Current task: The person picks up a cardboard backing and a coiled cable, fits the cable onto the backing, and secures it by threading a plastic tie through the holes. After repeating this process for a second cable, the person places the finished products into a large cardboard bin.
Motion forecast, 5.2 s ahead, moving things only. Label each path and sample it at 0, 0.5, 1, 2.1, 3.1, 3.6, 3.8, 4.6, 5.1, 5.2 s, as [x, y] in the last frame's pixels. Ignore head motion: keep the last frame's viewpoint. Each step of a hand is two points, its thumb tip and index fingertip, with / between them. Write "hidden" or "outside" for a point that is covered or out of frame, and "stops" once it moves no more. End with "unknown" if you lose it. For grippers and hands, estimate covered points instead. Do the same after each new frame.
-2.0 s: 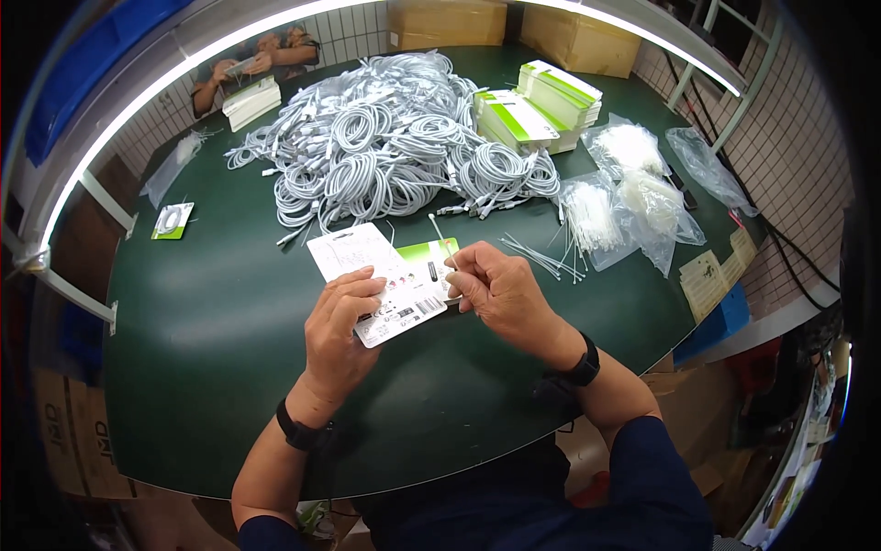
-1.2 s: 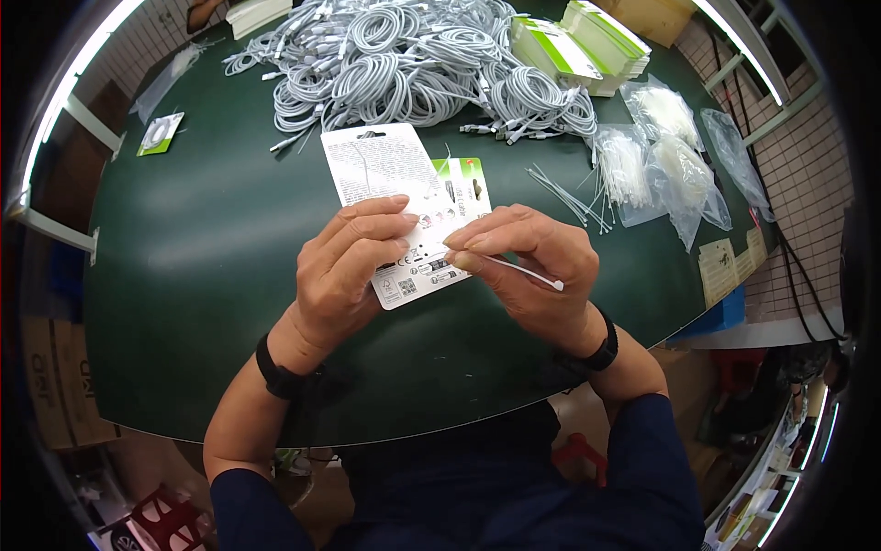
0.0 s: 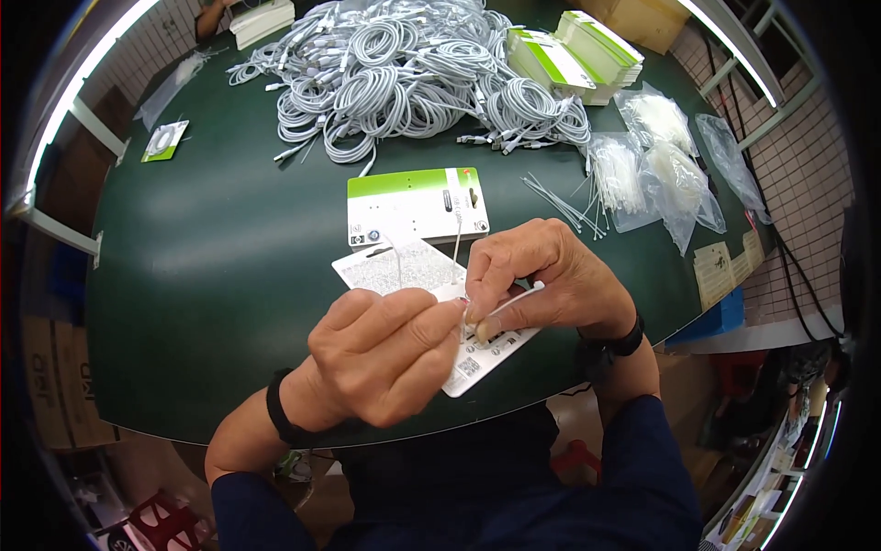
green and white backing card: [438, 310] [446, 293] [419, 274] [414, 246] [426, 258] [425, 260] [424, 262] [432, 262] stops
coiled white cable: hidden [448, 315] [425, 280] [427, 259] [431, 265] [432, 265] [430, 266] [437, 271] stops
white zip tie: [507, 302] [446, 200] [402, 174] [427, 278] [418, 323] [411, 321] [414, 314] [468, 203] [460, 227] [448, 240]
left hand: [443, 334]/[440, 329] [426, 268]/[426, 253] [387, 227]/[399, 208] [401, 242]/[390, 194] [409, 245]/[406, 204] [409, 246]/[411, 208] [411, 248]/[411, 215] [426, 260]/[420, 222] unknown
right hand: [483, 341]/[478, 320] [475, 243]/[472, 231] [441, 271]/[430, 268] [432, 343]/[438, 342] [435, 309]/[421, 304] [432, 307]/[421, 298] [429, 301]/[421, 294] [456, 243]/[461, 231] [461, 278]/[445, 270] [460, 279]/[447, 272]

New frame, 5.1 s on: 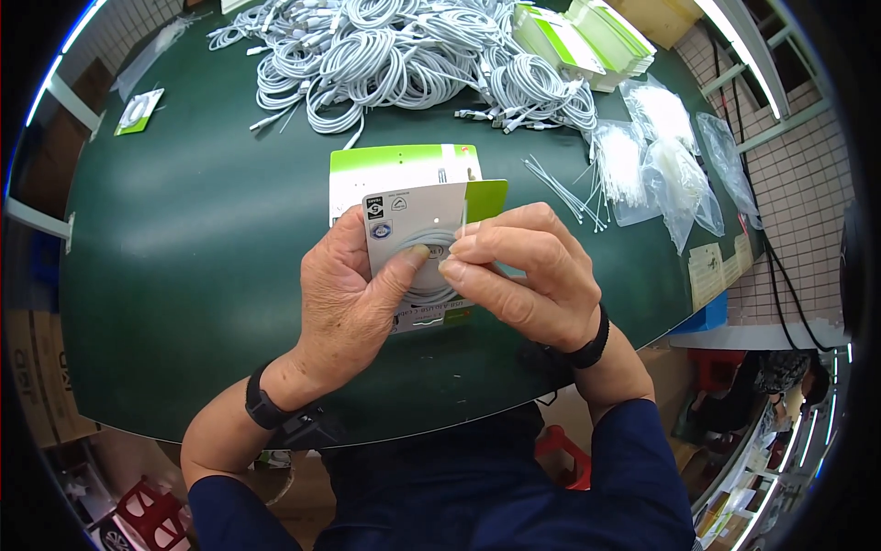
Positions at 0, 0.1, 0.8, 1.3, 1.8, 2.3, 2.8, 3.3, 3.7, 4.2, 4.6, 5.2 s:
green and white backing card: [428, 254] [427, 254] [417, 257] [426, 260] [416, 264] [431, 265] [464, 273] [530, 285] [530, 291] [499, 301] [402, 258] [463, 210]
coiled white cable: [430, 266] [429, 266] [416, 270] [426, 276] [418, 280] [426, 279] [465, 287] [515, 302] [513, 307] [487, 315] [405, 257] [453, 206]
white zip tie: [464, 218] [449, 232] [446, 234] [454, 237] [450, 239] [444, 240] [448, 266] [456, 290] [439, 270] [447, 221] hidden hidden
right hand: [460, 274]/[447, 269] [459, 275]/[449, 272] [462, 267]/[457, 265] [468, 242]/[471, 238] [463, 236]/[463, 233] [456, 250]/[451, 242] [495, 189]/[499, 169] [466, 243]/[457, 246] [446, 225]/[452, 226] [454, 195]/[466, 197] [461, 203]/[446, 188] [459, 204]/[444, 180]

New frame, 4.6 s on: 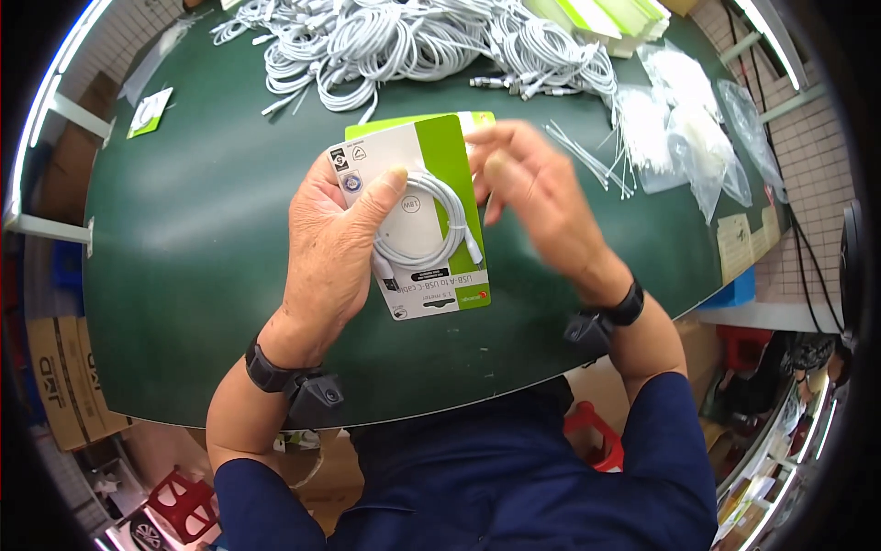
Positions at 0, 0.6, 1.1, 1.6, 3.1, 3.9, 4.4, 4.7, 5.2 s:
green and white backing card: [416, 220] [448, 172] [446, 169] [366, 160] [136, 159] stops
coiled white cable: [420, 220] [444, 169] [439, 162] [356, 145] [135, 158] stops
coiled white cable: hidden hidden hidden hidden [266, 106] [403, 108] [453, 152] [464, 153] [442, 163]
left hand: [401, 173]/[393, 148] [449, 239]/[449, 198] [443, 219]/[420, 159] [343, 223]/[338, 204] [271, 90]/[270, 97] [406, 157]/[417, 126] [430, 211]/[476, 174] [433, 201]/[478, 170] [364, 151]/[430, 148]
right hand: [481, 166]/[465, 153] [479, 168]/[462, 145] [470, 163]/[461, 153] [487, 171]/[467, 137] [441, 209]/[434, 198] [472, 174]/[442, 184] [503, 133]/[463, 162] [524, 125]/[480, 137] [505, 148]/[446, 146]

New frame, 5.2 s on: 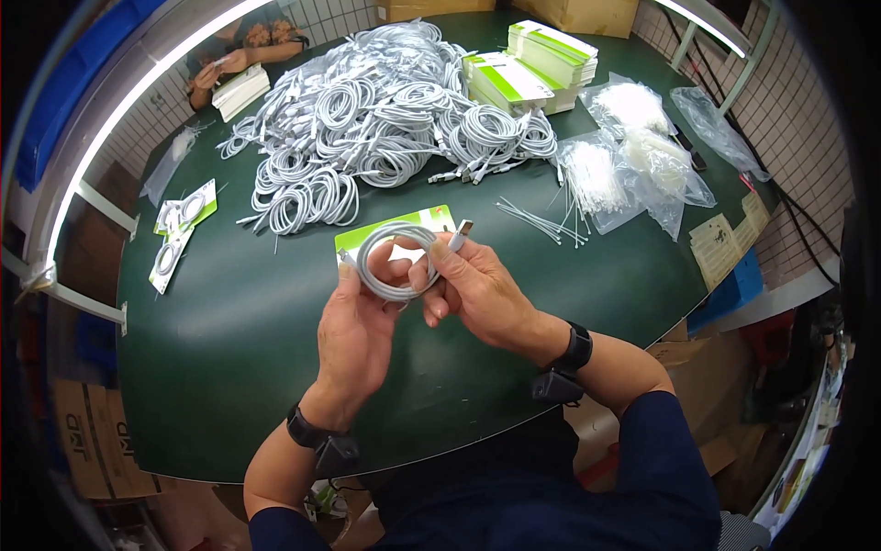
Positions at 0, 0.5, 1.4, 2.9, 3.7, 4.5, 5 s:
coiled white cable: [399, 260] [389, 279] [389, 284] [411, 302] [441, 224] [452, 205] [403, 262]
green and white backing card: [396, 242] [396, 242] [396, 242] [396, 242] [396, 242] [405, 249] [403, 321]
left hand: [341, 260]/[392, 249] [329, 272]/[371, 254] [358, 286]/[323, 232] [416, 355]/[439, 340] [400, 284]/[390, 224] [368, 281]/[379, 262] [394, 331]/[395, 318]
right hand: [440, 240]/[402, 246] [424, 257]/[391, 260] [404, 296]/[401, 313] [454, 339]/[445, 322] [457, 266]/[454, 251] [462, 263]/[454, 244] [420, 304]/[403, 294]

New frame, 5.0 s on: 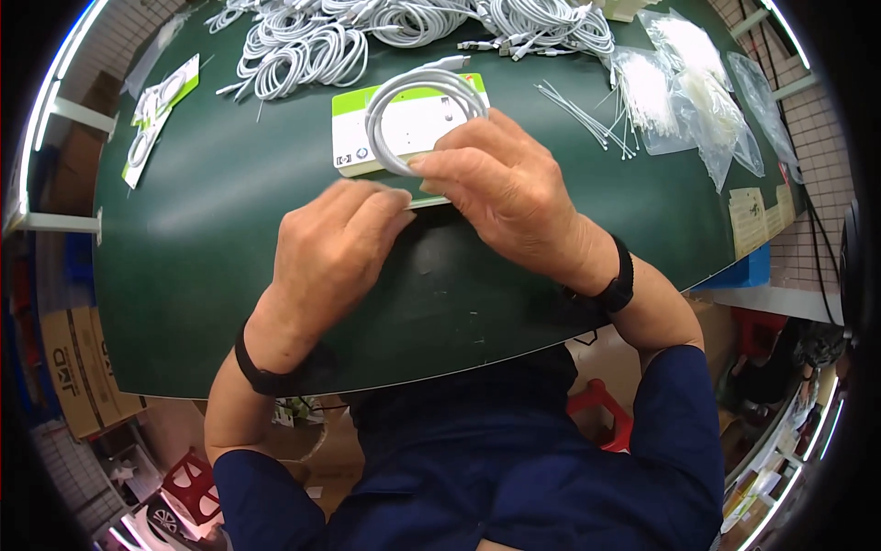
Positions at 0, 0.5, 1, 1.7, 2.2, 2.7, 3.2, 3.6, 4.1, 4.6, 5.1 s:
coiled white cable: [424, 123] [397, 178] [385, 191] [395, 171] [397, 167] [350, 154] [321, 141] [319, 147] [332, 151] [412, 271] [412, 269]
green and white backing card: [413, 201] [377, 245] [374, 204] [385, 180] [390, 177] [370, 166] [348, 149] [343, 150] [352, 150] [409, 235] [408, 237]
left hand: [399, 215]/[402, 197] [377, 243]/[408, 236] [387, 246]/[400, 210] [378, 170]/[386, 161] [385, 175]/[394, 169] [341, 161]/[340, 148] [314, 152]/[312, 135] [313, 154]/[302, 135] [321, 154]/[311, 134] [380, 243]/[388, 219] [396, 250]/[380, 243]
right hand: [438, 182]/[419, 164] [427, 230]/[410, 226] [423, 248]/[406, 236] [417, 233]/[401, 207] [426, 228]/[403, 204] [517, 106]/[518, 83] [575, 110]/[583, 110] [565, 100]/[566, 98] [566, 78]/[566, 79] [559, 58]/[557, 56] [558, 71]/[554, 62]

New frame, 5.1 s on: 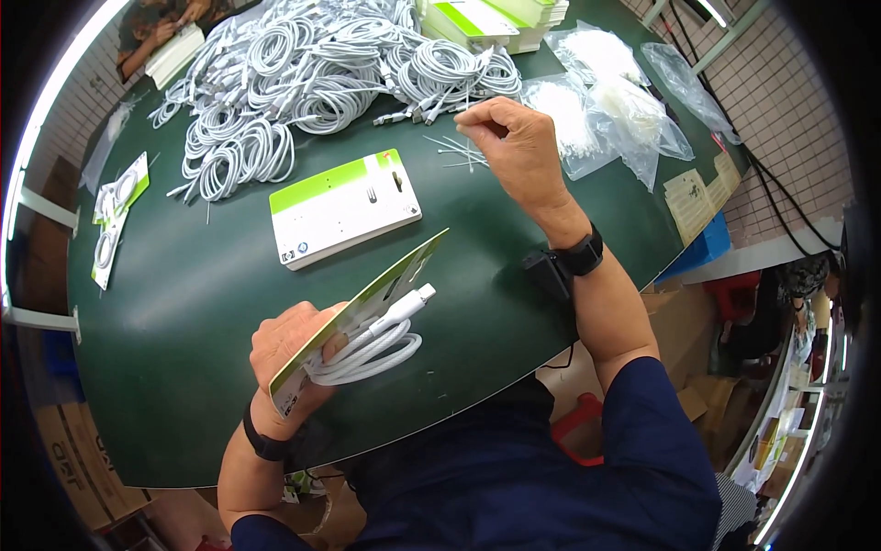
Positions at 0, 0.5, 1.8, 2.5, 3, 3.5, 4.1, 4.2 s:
coiled white cable: [363, 346] [387, 364] [493, 384] [509, 393] [520, 400] [519, 393] [370, 306] [339, 270]
green and white backing card: [355, 317] [371, 336] [425, 373] [432, 390] [443, 413] [443, 411] [348, 280] [327, 248]
white zip tie: [467, 138] [439, 166] [400, 252] [408, 273] [430, 347] [426, 336] [359, 343] [347, 327]
left hand: [346, 332]/[331, 328] [365, 347]/[356, 317] [395, 377]/[415, 351] [400, 386]/[424, 361] [407, 396]/[434, 374] [409, 387]/[429, 368] [351, 318]/[335, 289] [328, 281]/[313, 252]
right hand: [466, 128]/[460, 120] [443, 141]/[432, 124] [404, 280]/[412, 279] [402, 292]/[392, 284] [417, 348]/[405, 346] [421, 351]/[413, 345] [430, 202]/[438, 150] [433, 210]/[444, 159]

